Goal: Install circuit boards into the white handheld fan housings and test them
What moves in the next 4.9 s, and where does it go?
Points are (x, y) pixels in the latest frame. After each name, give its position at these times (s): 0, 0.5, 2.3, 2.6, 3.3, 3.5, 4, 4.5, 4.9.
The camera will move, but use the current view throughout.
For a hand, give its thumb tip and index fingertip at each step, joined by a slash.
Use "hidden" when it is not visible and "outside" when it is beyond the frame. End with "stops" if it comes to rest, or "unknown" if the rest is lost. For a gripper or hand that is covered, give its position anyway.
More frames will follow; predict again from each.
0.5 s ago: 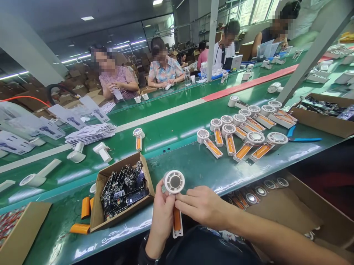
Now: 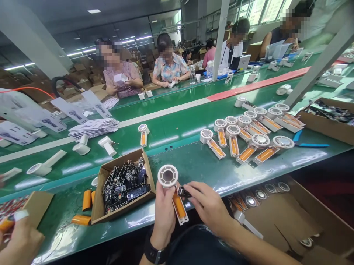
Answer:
white handheld fan housing with orange battery: (174, 191) (168, 183) (182, 120) stops
black circuit board: (183, 192) (175, 191) (186, 124) stops
white handheld fan housing with orange battery: (144, 135) (144, 135) (154, 128) (169, 131) (182, 172) (181, 176) (183, 180) (186, 184) (190, 187)
black circuit board: hidden hidden hidden hidden hidden hidden (140, 174) (144, 166) (177, 186)
left hand: (175, 184)/(171, 179) (177, 187)/(159, 175) (137, 184)/(141, 185) (141, 184)/(141, 189) unknown
right hand: (194, 195)/(181, 187) (186, 200)/(173, 188) (148, 135)/(150, 131) (169, 140)/(168, 131) (186, 192)/(186, 168) (194, 184)/(188, 175) (184, 176)/(182, 179) (186, 176)/(185, 179) (189, 183)/(188, 184)

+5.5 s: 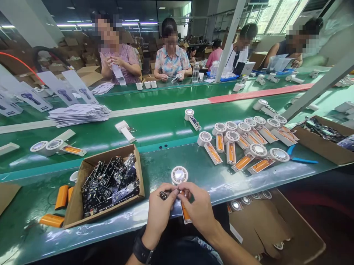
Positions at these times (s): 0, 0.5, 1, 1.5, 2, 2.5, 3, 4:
black circuit board: (165, 195) (163, 197) (165, 197) (164, 192) (165, 191) (170, 208) (170, 212) (172, 207)
left hand: (177, 190)/(179, 191) (176, 191)/(175, 194) (178, 186)/(177, 195) (164, 185)/(158, 173) (168, 195)/(175, 188) (175, 189)/(176, 189) (177, 192)/(177, 191) (175, 191)/(174, 188)
right hand: (181, 192)/(177, 191) (181, 191)/(175, 189) (183, 191)/(176, 189) (182, 189)/(177, 182) (181, 190)/(178, 184) (184, 190)/(175, 176) (181, 191)/(171, 176) (179, 188)/(173, 188)

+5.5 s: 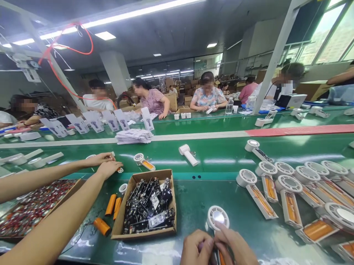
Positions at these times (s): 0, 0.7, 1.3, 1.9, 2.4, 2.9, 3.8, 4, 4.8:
left hand: (210, 234)/(218, 245) (215, 237)/(214, 232) (217, 242)/(214, 234) (208, 240)/(209, 235) unknown
right hand: (219, 239)/(212, 223) (222, 234)/(213, 214) (221, 236)/(211, 215) (217, 255)/(212, 237) unknown

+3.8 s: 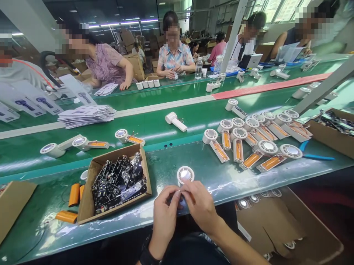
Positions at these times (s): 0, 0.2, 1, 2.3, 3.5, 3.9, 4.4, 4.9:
white handheld fan housing with orange battery: (187, 188) (188, 187) (188, 188) (186, 192) (178, 180) (173, 181) (178, 190) (173, 195)
black circuit board: (180, 200) (177, 208) (178, 207) (195, 208) (187, 192) (185, 191) (184, 198) (182, 201)
left hand: (181, 190)/(184, 190) (180, 191)/(180, 186) (181, 192)/(181, 190) (187, 197)/(178, 173) (174, 186)/(161, 163) (177, 185)/(169, 170) (176, 185)/(172, 175) (176, 185)/(173, 180)
right hand: (186, 190)/(181, 179) (188, 189)/(184, 174) (188, 189)/(182, 175) (189, 192)/(189, 194) (187, 190)/(188, 186) (180, 188)/(183, 186) (186, 197)/(177, 196) (193, 199)/(178, 194)

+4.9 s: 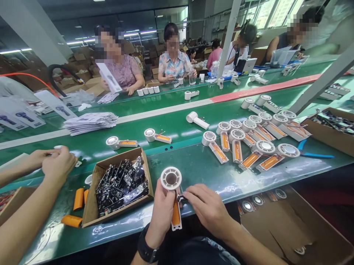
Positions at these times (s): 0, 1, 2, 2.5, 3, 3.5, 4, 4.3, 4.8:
white handheld fan housing with orange battery: (174, 195) (168, 185) (177, 118) (186, 122) stops
black circuit board: (182, 200) (174, 198) (181, 122) (189, 126) stops
white handheld fan housing with orange battery: (157, 136) (157, 136) (157, 136) (160, 137) (179, 185) (181, 189) (181, 194) (171, 200) (173, 208)
left hand: (177, 186)/(174, 181) (174, 183)/(167, 172) (170, 195)/(175, 192) (170, 196)/(176, 194) (181, 194)/(182, 185) (174, 193)/(176, 190) (179, 198)/(179, 197) (178, 197)/(177, 197) (132, 164)/(132, 165)
right hand: (193, 200)/(179, 195) (179, 213)/(179, 189) (181, 124)/(183, 122) (175, 143)/(173, 135) (189, 201)/(185, 181) (186, 190)/(178, 193) (181, 194)/(177, 197) (180, 196)/(177, 199) (181, 197)/(178, 196)

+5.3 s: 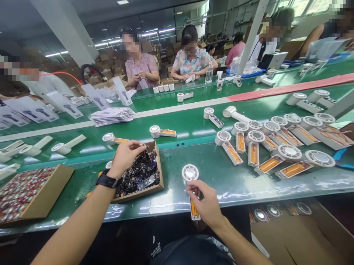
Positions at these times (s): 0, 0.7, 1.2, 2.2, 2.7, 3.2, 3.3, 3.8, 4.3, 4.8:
black circuit board: (145, 155) (181, 199) (181, 204) (181, 207) (182, 202) (181, 207) (181, 208) (182, 206) (184, 206) (186, 204)
left hand: (148, 147)/(144, 148) (184, 189)/(188, 185) (183, 190)/(185, 186) (185, 193)/(186, 188) (189, 192)/(189, 193) (187, 190)/(188, 193) (188, 191)/(188, 194) (183, 188)/(186, 185) (186, 191)/(186, 186) (187, 191)/(187, 185)
right hand: (190, 189)/(187, 188) (191, 188)/(188, 183) (191, 188)/(184, 185) (192, 188)/(185, 189) (189, 190)/(181, 190) (191, 188)/(183, 182) (191, 188)/(183, 181) (193, 188)/(187, 173) (191, 188)/(186, 172) (192, 187)/(192, 171)

